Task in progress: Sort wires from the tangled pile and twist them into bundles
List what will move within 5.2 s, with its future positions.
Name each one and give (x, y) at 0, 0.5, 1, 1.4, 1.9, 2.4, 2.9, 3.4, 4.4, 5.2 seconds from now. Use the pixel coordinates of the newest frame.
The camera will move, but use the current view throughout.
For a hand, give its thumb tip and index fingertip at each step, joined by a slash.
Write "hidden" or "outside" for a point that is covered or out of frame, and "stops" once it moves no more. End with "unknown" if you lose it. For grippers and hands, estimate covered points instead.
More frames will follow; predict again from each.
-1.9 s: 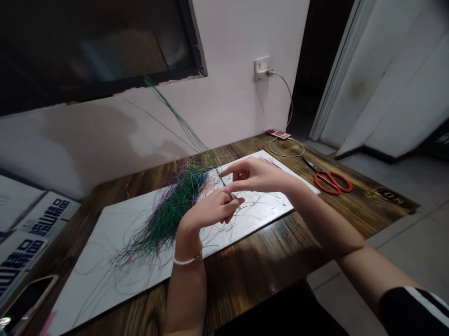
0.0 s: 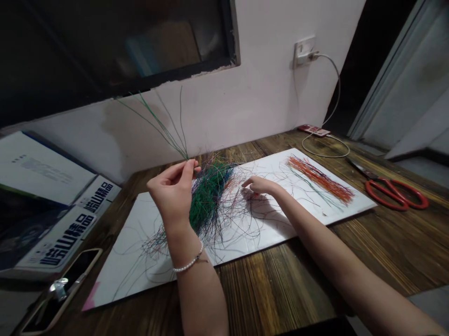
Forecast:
small bundle of green wires: (179, 145) (184, 145) (197, 144) (201, 142) (200, 142) (202, 142) (203, 143) (206, 144) (230, 138) (245, 137)
single thin wire: hidden hidden hidden hidden hidden hidden hidden (248, 178) (244, 161) (244, 158)
left hand: (193, 163)/(195, 162) (197, 162)/(199, 161) (207, 160)/(208, 160) (209, 160)/(210, 160) (208, 161)/(209, 161) (210, 161)/(211, 161) (212, 161)/(212, 161) (211, 162)/(212, 164) (235, 164)/(236, 164) (242, 164)/(246, 173)
right hand: (253, 192)/(242, 189) (261, 183)/(251, 182) (251, 194)/(249, 195) (249, 200)/(250, 198) (249, 200)/(251, 199) (249, 201)/(252, 198) (255, 201)/(253, 197) (256, 184)/(254, 186) (253, 165)/(249, 163) (246, 165)/(246, 167)

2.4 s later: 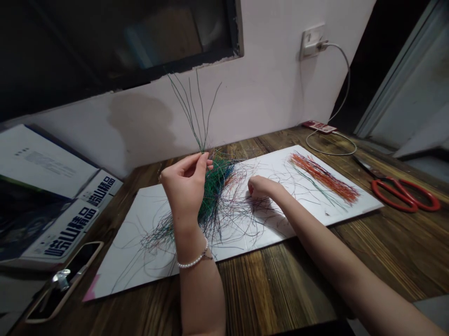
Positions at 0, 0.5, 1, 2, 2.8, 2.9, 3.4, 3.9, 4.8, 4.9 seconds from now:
small bundle of green wires: (200, 135) (201, 136) (204, 137) (229, 131) (245, 129) (244, 132) (249, 138) (257, 127) (272, 143) (272, 142)
single thin wire: hidden hidden (249, 175) (244, 156) (243, 152) (242, 154) (242, 158) (247, 146) (246, 155) hidden
left hand: (208, 155)/(210, 155) (210, 156)/(210, 156) (210, 157)/(211, 158) (234, 159)/(236, 159) (242, 158)/(245, 169) (239, 158)/(243, 173) (242, 163)/(244, 179) (239, 156)/(245, 162) (238, 167)/(247, 162) (238, 166)/(248, 162)
right hand: (249, 197)/(252, 195) (255, 198)/(253, 194) (257, 181)/(255, 183) (253, 161)/(248, 158) (245, 160)/(245, 162) (244, 161)/(245, 166) (250, 162)/(241, 170) (255, 148)/(255, 151) (245, 152)/(248, 157) (245, 154)/(248, 157)

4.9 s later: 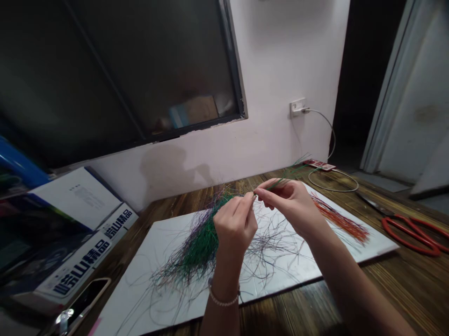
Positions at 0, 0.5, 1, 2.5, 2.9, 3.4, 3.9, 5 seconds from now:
left hand: (249, 202)/(256, 198) (252, 202)/(257, 199) (250, 202)/(256, 203) (254, 199)/(258, 211) (258, 199)/(260, 211) (257, 202)/(260, 212) (257, 201)/(259, 214) (256, 197)/(256, 211)
right hand: (253, 193)/(256, 195) (256, 194)/(256, 195) (256, 193)/(254, 197) (256, 193)/(255, 197) (258, 196)/(259, 201) (258, 199)/(258, 197) (257, 207)/(259, 198) (258, 198)/(257, 199)

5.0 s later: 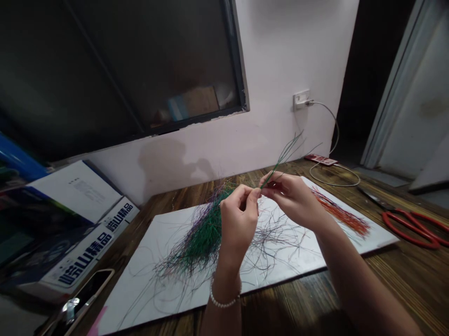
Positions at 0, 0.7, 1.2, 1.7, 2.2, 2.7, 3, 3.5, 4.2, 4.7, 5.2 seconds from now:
small bundle of green wires: (272, 172) (277, 169) (278, 166) (277, 166) (267, 171) (260, 173) (263, 169) (264, 189) (270, 186) (267, 186) (266, 184)
left hand: (260, 190)/(260, 204) (261, 193)/(262, 186) (262, 194)/(265, 186) (263, 196)/(264, 194) (260, 195)/(258, 204) (253, 196)/(250, 203) (252, 192)/(253, 195) (260, 198)/(259, 204) (258, 196)/(259, 198) (260, 195)/(260, 194) (261, 194)/(262, 190)
right hand: (262, 191)/(260, 192) (264, 190)/(268, 193) (267, 188)/(268, 190) (272, 187)/(268, 190) (269, 189)/(269, 196) (260, 189)/(260, 194) (265, 187)/(261, 189) (263, 185)/(266, 198) (261, 188)/(260, 194) (260, 188)/(261, 189) (263, 186)/(264, 187)

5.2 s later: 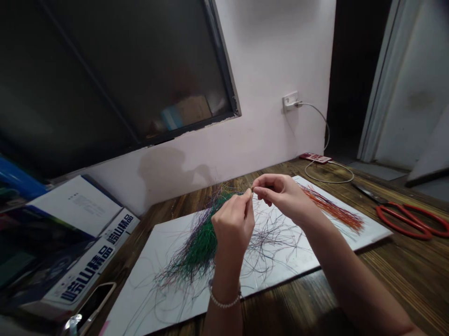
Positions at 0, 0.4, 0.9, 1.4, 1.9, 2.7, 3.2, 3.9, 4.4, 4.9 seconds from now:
small bundle of green wires: (255, 189) (257, 190) (253, 192) (255, 192) (251, 194) (251, 192) (252, 192) (257, 189) (254, 192) (254, 205)
left hand: (251, 199)/(252, 196) (249, 197)/(252, 200) (246, 194)/(248, 205) (244, 203)/(251, 200) (249, 203)/(250, 203) (246, 199)/(248, 201) (246, 196)/(249, 204) (248, 199)/(253, 188) (246, 200)/(249, 197) (253, 214)/(253, 217)
right hand: (252, 192)/(254, 193) (255, 193)/(255, 197) (254, 194)/(253, 198) (255, 193)/(256, 198) (252, 196)/(254, 200) (253, 193)/(250, 196) (257, 191)/(251, 196) (258, 189)/(255, 193) (258, 190)/(252, 198) (259, 199)/(254, 212)

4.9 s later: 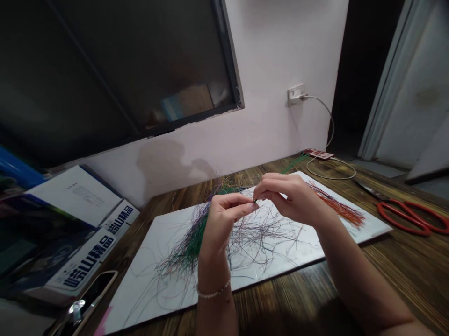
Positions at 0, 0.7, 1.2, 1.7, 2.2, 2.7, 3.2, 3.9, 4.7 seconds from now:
small bundle of green wires: (258, 197) (265, 185) (271, 190) (270, 183) (269, 183) (263, 185) stops
left hand: (256, 206)/(257, 209) (258, 194)/(258, 192) (267, 198)/(267, 202) (264, 191)/(261, 194) (258, 194)/(265, 190) (259, 193)/(262, 203) (256, 194)/(257, 196) (258, 193)/(258, 185) (253, 195)/(259, 191)
right hand: (263, 191)/(258, 204) (269, 186)/(266, 190) (274, 186)/(271, 195) (277, 180)/(271, 189) (274, 181)/(269, 188) (271, 182)/(264, 190) (273, 182)/(266, 188) (276, 176)/(267, 185) (272, 180)/(264, 190)

